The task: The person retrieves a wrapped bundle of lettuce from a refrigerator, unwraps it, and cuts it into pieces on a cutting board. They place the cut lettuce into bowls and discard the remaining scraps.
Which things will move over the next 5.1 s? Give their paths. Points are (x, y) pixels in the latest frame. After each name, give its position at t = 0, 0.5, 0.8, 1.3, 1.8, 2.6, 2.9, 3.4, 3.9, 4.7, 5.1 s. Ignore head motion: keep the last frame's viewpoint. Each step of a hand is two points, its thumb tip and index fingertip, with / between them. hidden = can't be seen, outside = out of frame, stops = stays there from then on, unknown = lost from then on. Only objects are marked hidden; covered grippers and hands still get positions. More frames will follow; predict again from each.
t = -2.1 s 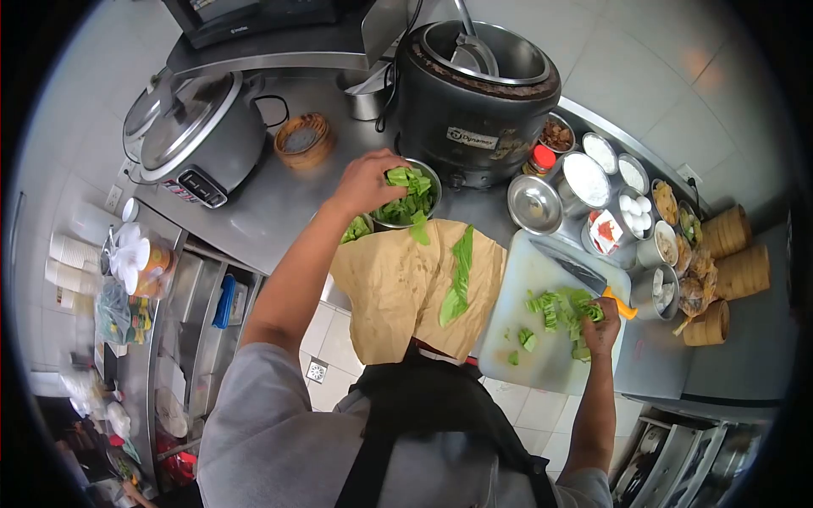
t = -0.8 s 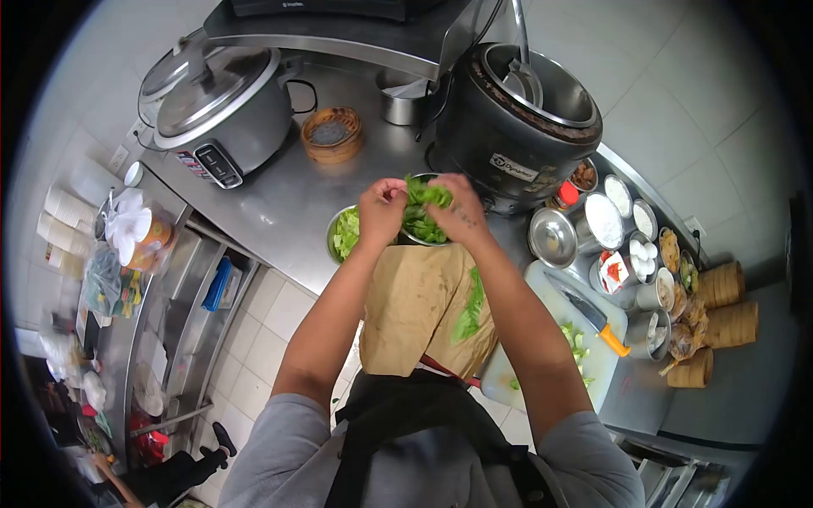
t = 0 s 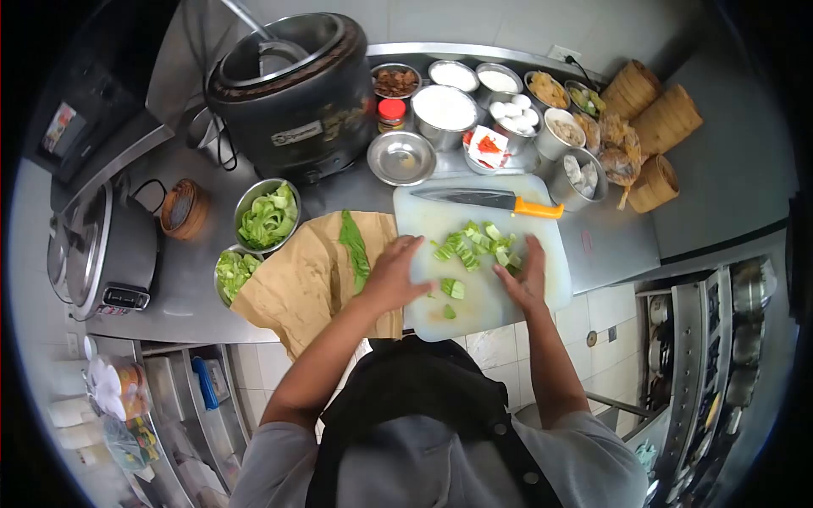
steel bowl: (238, 276) (238, 276) (238, 276) (238, 276) (238, 276) (225, 283) (179, 275) (221, 192) (220, 189) (399, 188) (449, 246)
handful of chopped lettuce: (467, 246) (469, 274) (475, 268) (562, 247) (421, 246) (221, 232) (205, 241) hidden hidden hidden hidden
left hand: (429, 282)/(421, 235) (447, 286)/(444, 249) (461, 281)/(455, 253) (469, 294)/(470, 280) (278, 293)/(271, 290) (213, 297)/(214, 294) (165, 286)/(167, 278) (203, 217)/(200, 206) (201, 220)/(193, 211) (249, 223)/(247, 213) (338, 253)/(341, 247)
right hand: (497, 265)/(529, 234) (461, 292)/(457, 258) (466, 277)/(463, 260) (555, 238)/(550, 228) (416, 232)/(409, 219) (231, 232)/(236, 199) (181, 300)/(159, 258) (225, 235)/(212, 206) (246, 244)/(243, 215) (411, 202)/(414, 200) (473, 248)/(473, 244)

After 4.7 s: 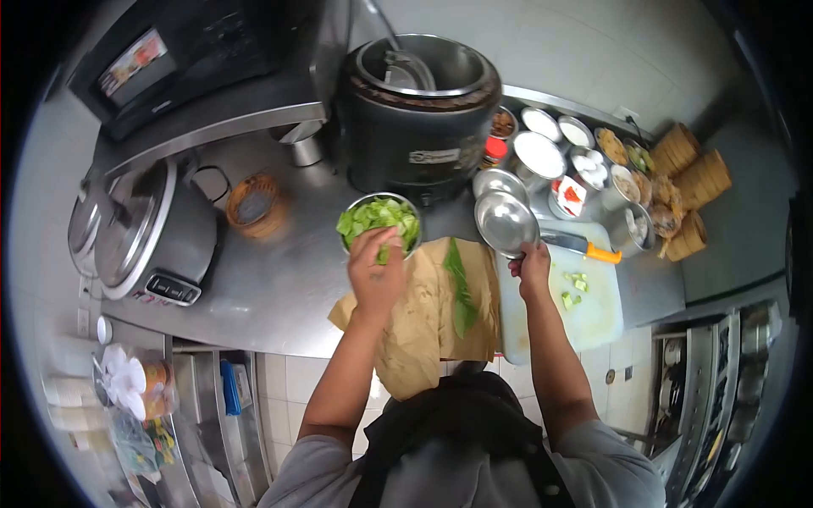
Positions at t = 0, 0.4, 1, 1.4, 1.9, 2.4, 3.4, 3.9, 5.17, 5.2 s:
steel bowl: (507, 224) (543, 280) (540, 261) (538, 263) (493, 401) (509, 391) (556, 316) (573, 300) stops
brown wrapping paper: (423, 309) (423, 309) (423, 309) (423, 309) (423, 309) (423, 309) (430, 311) (434, 312) (450, 316) (450, 316)
long lettuce leaf: (459, 287) (459, 287) (459, 287) (459, 287) (459, 287) (459, 287) (459, 287) (467, 292) (610, 382) (610, 382)
lettuce stem scraps: (574, 290) (574, 290) (571, 289) (555, 305) (535, 325) (494, 386) (550, 310) (565, 297) stops
left hand: (402, 237)/(397, 226) (472, 278)/(474, 273) (529, 227)/(512, 226) (513, 273)/(505, 270) (472, 419)/(470, 412) (490, 405)/(489, 401) (459, 359)/(437, 356) (425, 347)/(422, 345) (499, 270)/(495, 271) (504, 265)/(500, 267)
right hand: (523, 239)/(522, 237) (567, 284)/(564, 280) (592, 283)/(600, 265) (562, 293)/(563, 259) (548, 332)/(538, 304) (524, 286)/(520, 260) (584, 307)/(574, 303) (490, 319)/(495, 300) (621, 377)/(618, 374) (620, 380)/(616, 376)

